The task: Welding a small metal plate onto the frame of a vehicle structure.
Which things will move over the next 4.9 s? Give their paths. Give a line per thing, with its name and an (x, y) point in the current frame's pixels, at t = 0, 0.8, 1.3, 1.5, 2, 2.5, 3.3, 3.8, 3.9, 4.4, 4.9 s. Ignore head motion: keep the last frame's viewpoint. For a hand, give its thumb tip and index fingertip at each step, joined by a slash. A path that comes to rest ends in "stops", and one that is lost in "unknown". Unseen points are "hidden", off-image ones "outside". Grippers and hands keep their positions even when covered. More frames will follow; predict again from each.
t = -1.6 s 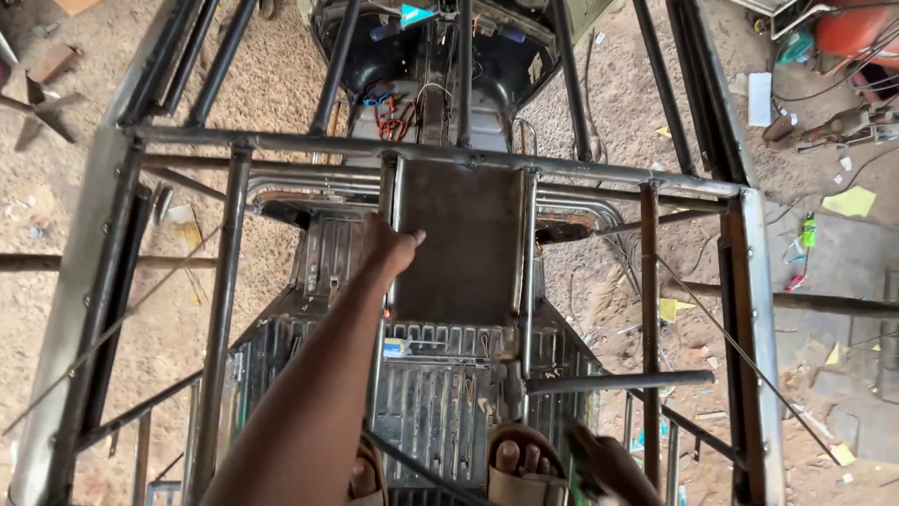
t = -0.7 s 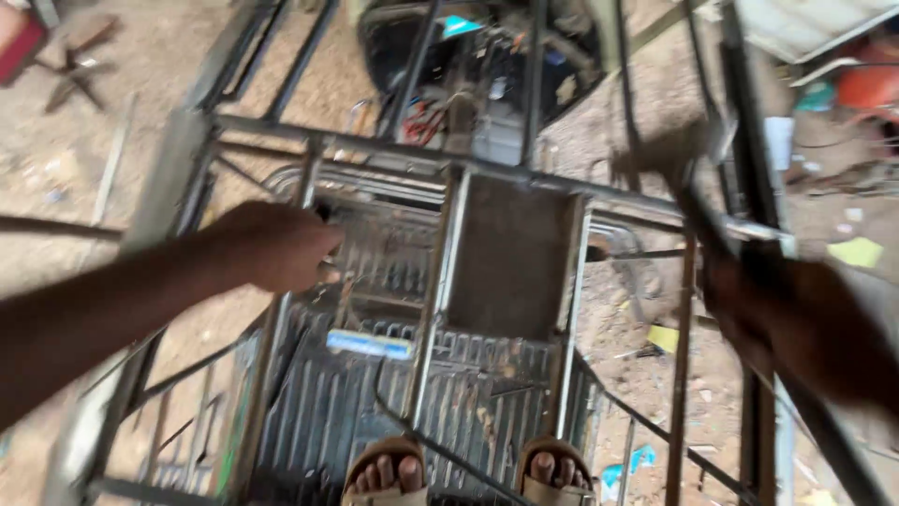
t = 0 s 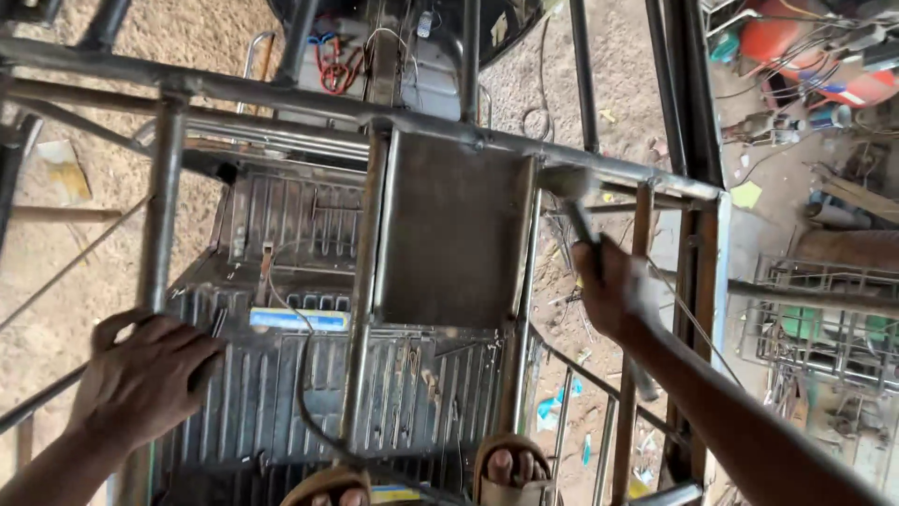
steel sledge hammer: (586, 236) (632, 246) (628, 257) (572, 257) (565, 279) (562, 286) (562, 292) (555, 310) (566, 303) (562, 308) (589, 251)
left hand: (206, 374)/(215, 345) (173, 384)/(188, 345) (188, 367)/(196, 340) (196, 372)/(201, 346) (183, 396)/(196, 347) (178, 384)/(192, 327) (181, 355)/(189, 338) (180, 362)/(192, 310) (185, 356)/(193, 312) (187, 358)/(195, 323) (202, 362)/(209, 338)
right hand: (576, 253)/(587, 274) (607, 257)/(601, 281) (592, 282)/(599, 292) (574, 293)/(583, 310) (566, 301)/(584, 313) (563, 306)/(587, 323) (564, 318)/(594, 335) (563, 331)/(593, 349) (562, 339)/(595, 348) (562, 342)/(590, 355) (586, 299)/(602, 317)

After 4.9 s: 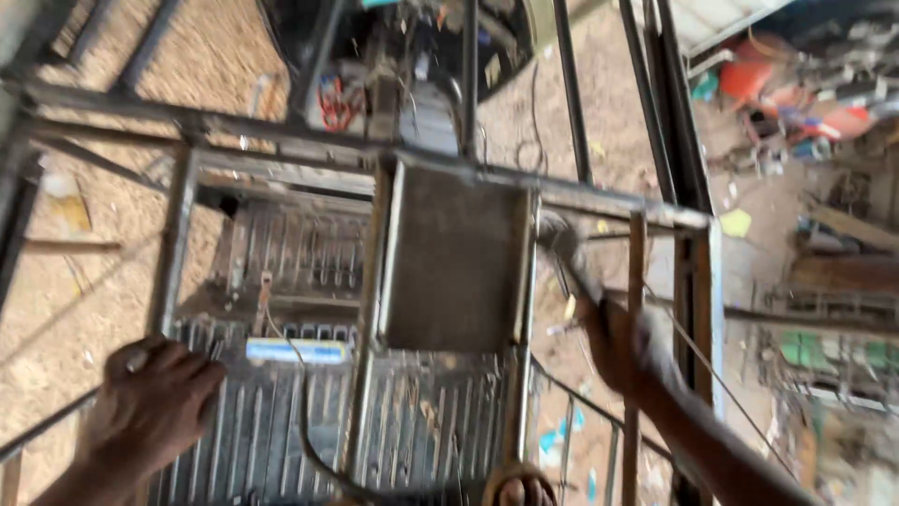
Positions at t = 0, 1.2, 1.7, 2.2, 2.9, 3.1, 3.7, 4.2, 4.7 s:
steel sledge hammer: (579, 281) (572, 240) (507, 221) (414, 230) (474, 256) (450, 241) (453, 276) (455, 315) (449, 354)
left hand: (209, 406)/(214, 382) (210, 413)/(220, 388) (234, 419)/(232, 394) (229, 416)/(236, 395) (246, 406)/(241, 398) (238, 425)/(239, 398) (232, 400)/(240, 369) (210, 403)/(218, 384) (204, 399)/(211, 377)
right hand: (579, 327)/(596, 343) (565, 252)/(581, 271) (495, 241)/(471, 267) (404, 241)/(388, 275) (438, 271)/(411, 300) (431, 249)/(406, 286) (407, 296)/(387, 332) (397, 341)/(390, 360) (389, 386)/(369, 403)

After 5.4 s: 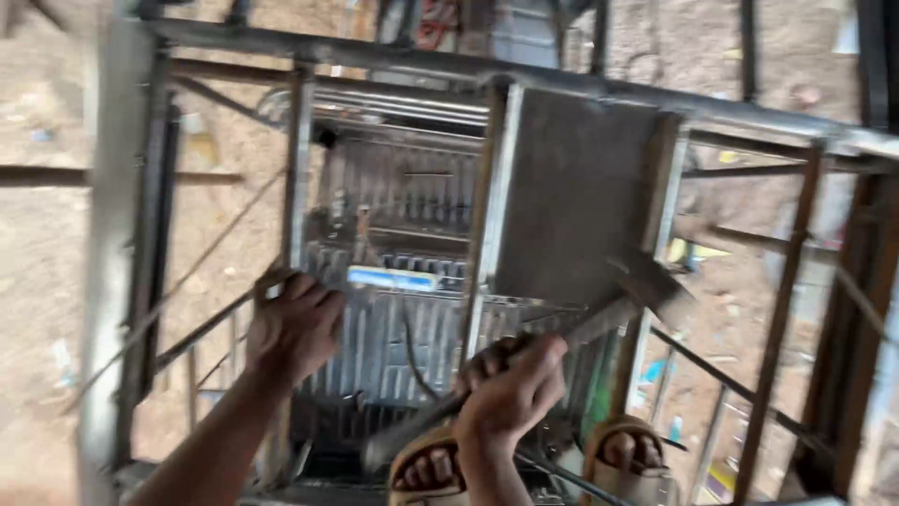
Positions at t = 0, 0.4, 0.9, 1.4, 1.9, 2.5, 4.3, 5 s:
steel sledge hammer: (583, 330) (505, 339) (502, 335) (518, 276) (533, 207) (473, 311) outside outside
left hand: (333, 317)/(331, 312) (337, 317)/(335, 307) (338, 318)/(335, 305) (344, 313)/(341, 305) (338, 345)/(346, 308) (381, 295)/(383, 264) outside outside
right hand: (538, 335)/(497, 359) (512, 355)/(474, 378) (507, 356)/(467, 378) (527, 301)/(498, 321) (540, 229)/(512, 258) (573, 391)/(555, 339) unknown

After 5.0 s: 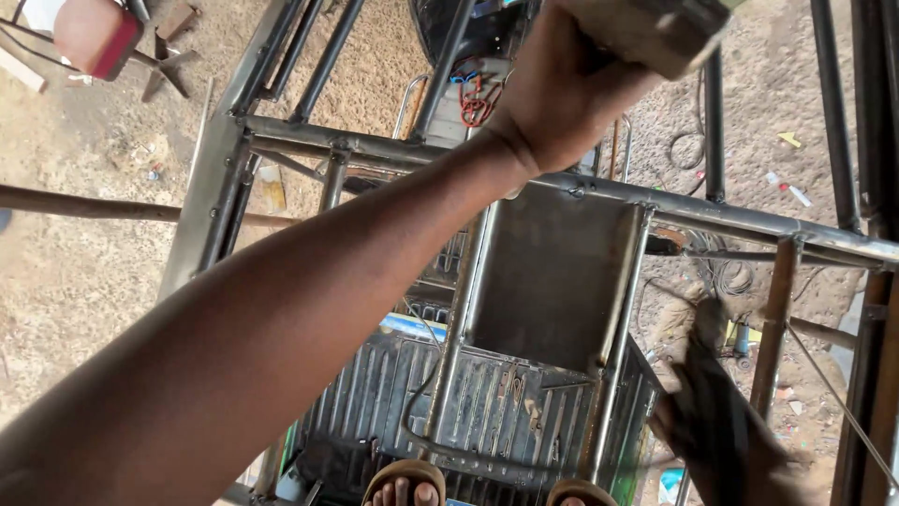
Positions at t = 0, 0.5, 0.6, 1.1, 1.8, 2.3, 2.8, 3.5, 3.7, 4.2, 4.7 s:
steel sledge hammer: (625, 49) (613, 46) (624, 37) (624, 30) (617, 35) (626, 31) (639, 24) (652, 24) (657, 26) (652, 28) (655, 34)
left hand: (678, 74)/(675, 5) (663, 59)/outside (664, 59)/(666, 5) (669, 56)/outside (663, 64)/(670, 12) (668, 67)/(659, 9) (674, 57)/outside (692, 48)/outside (688, 56)/(679, 3) (687, 54)/outside (692, 60)/(668, 9)

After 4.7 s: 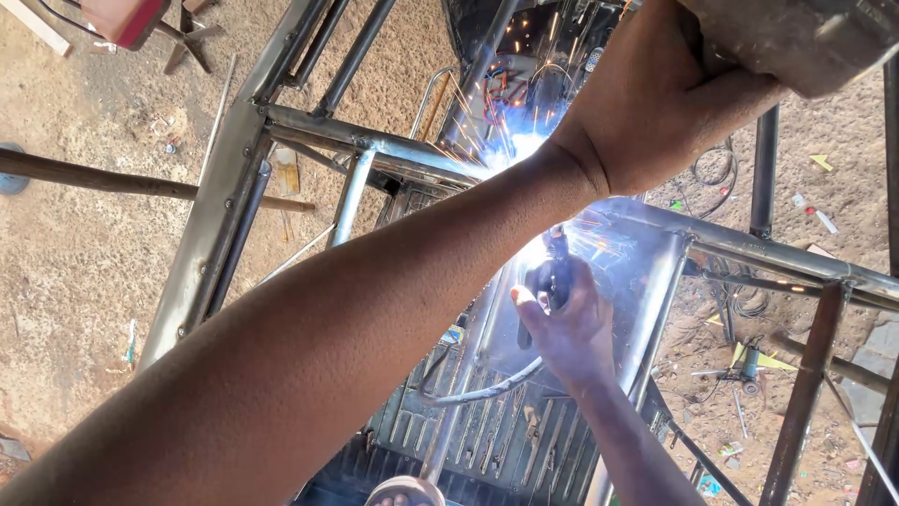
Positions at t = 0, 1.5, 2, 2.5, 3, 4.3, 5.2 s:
steel sledge hammer: (759, 53) (532, 165) (528, 184) (529, 144) (529, 192) (732, 105) (702, 213)
black welding electrode holder with cable: (551, 274) outside outside outside outside (800, 371) outside
left hand: (799, 86)/(777, 27) (507, 192)/(524, 146) (495, 219)/(504, 162) (506, 188)/(512, 152) (515, 221)/(505, 212) (822, 127)/(816, 114) (679, 263)/(694, 219)
right hand: (518, 291)/(547, 272) outside/(684, 478) outside/(691, 475) outside/(696, 471) outside/(707, 488) (770, 382)/(810, 360) outside

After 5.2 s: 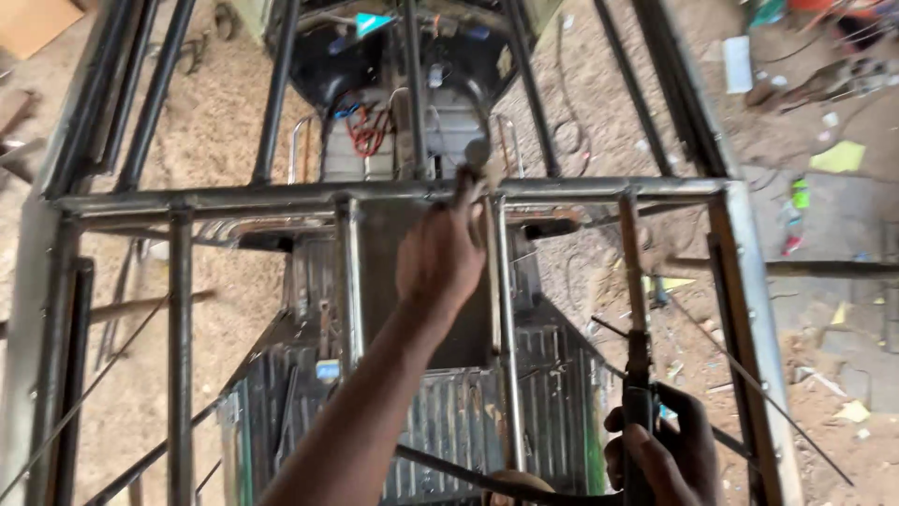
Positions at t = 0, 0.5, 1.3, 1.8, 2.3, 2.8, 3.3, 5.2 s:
steel sledge hammer: (469, 180) (459, 126) (517, 99) (554, 97) (555, 99) (555, 98) (549, 96) (529, 259)
black welding electrode holder with cable: (638, 401) (620, 393) (539, 304) (490, 309) (490, 306) (495, 304) (514, 296) hidden
left hand: (472, 226)/(466, 187) (491, 160)/(478, 173) (542, 118)/(549, 127) (568, 119)/(557, 148) stops
right hand: (634, 429)/(647, 394) (618, 414)/(625, 379) (504, 331)/(547, 297) (475, 337)/(500, 286) (475, 332)/(501, 282) (475, 325)/(506, 282) (486, 323)/(518, 279) (535, 287)/(549, 294)

